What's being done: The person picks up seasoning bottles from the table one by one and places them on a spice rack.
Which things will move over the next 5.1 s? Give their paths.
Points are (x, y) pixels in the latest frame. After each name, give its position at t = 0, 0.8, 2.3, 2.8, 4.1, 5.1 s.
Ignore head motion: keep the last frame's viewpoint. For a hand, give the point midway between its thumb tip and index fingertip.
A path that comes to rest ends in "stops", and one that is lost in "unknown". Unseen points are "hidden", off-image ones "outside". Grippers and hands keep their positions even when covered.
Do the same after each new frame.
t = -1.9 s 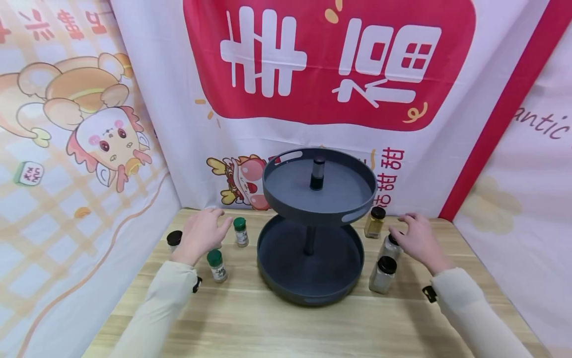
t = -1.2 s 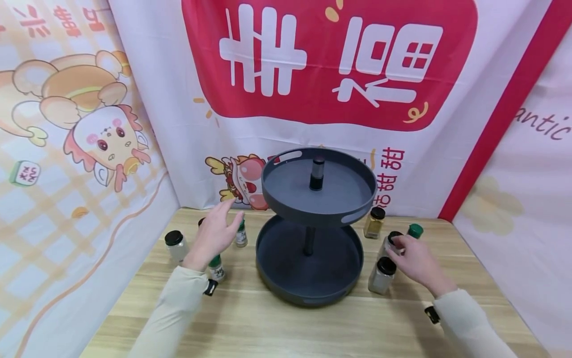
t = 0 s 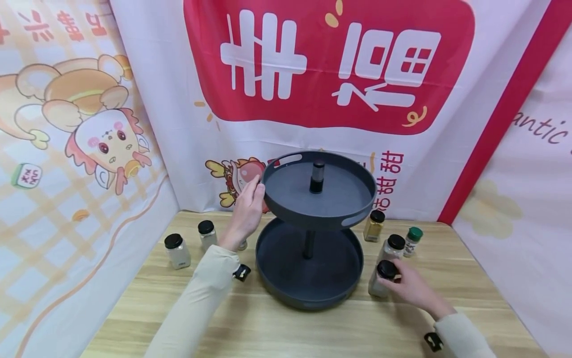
black-capped jar of gray-brown seasoning: (382, 278) (382, 279) (383, 271) (382, 261) (388, 230) (398, 199)
right hand: (375, 270) (374, 274) (375, 264) (376, 256) (381, 225) (390, 193)

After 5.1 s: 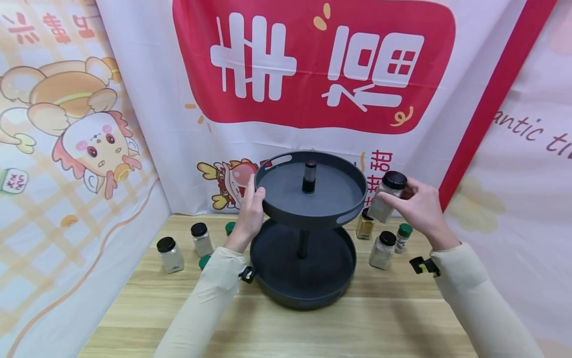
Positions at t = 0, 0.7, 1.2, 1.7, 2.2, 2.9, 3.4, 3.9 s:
black-capped jar of gray-brown seasoning: (387, 196) (389, 182) (388, 176) (381, 171) (370, 168) (357, 169) (353, 176) (353, 178)
right hand: (379, 191) (381, 174) (379, 166) (373, 159) (362, 158) (348, 162) (346, 173) (345, 173)

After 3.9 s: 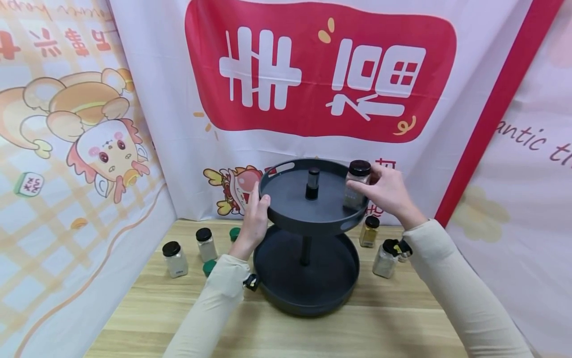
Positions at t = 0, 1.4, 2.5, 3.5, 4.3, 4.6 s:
right hand: (348, 180) (368, 188) (388, 226) (388, 240) (383, 248) (382, 249)

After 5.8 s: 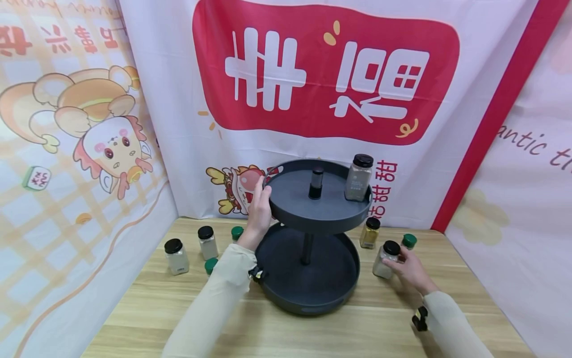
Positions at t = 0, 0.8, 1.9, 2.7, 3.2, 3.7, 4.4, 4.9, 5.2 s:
black-capped jar of white seasoning: (387, 260) (387, 260) (387, 260) (387, 261) (387, 259) (387, 253) (387, 247) (391, 234) (393, 229)
right hand: (381, 251) (381, 251) (381, 253) (382, 254) (382, 252) (382, 250) (382, 240) (384, 227) (387, 221)

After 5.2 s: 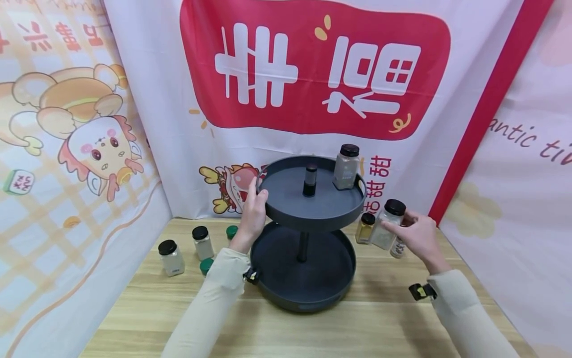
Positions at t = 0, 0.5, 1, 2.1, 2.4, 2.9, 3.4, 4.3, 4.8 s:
black-capped jar of white seasoning: (387, 225) (389, 213) (391, 201) (392, 183) (388, 179) (385, 172) (373, 169) (359, 171) (353, 178)
right hand: (381, 217) (382, 205) (384, 193) (387, 172) (383, 166) (379, 160) (368, 158) (353, 160) (347, 171)

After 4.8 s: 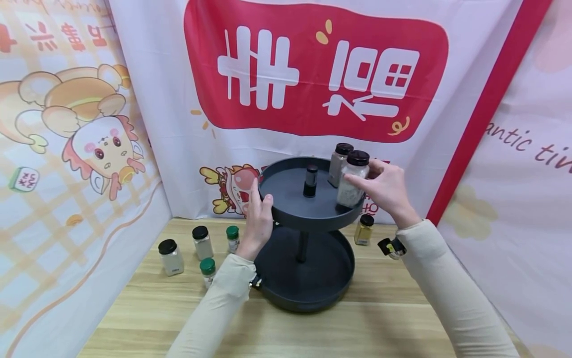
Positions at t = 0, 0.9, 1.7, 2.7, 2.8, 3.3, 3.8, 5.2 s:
left hand: (258, 185) (260, 186) (260, 186) (257, 175) (257, 174) (258, 171) (258, 171) (257, 179)
right hand: (347, 172) (346, 178) (353, 177) (383, 222) (385, 225) (391, 236) (402, 239) (397, 239)

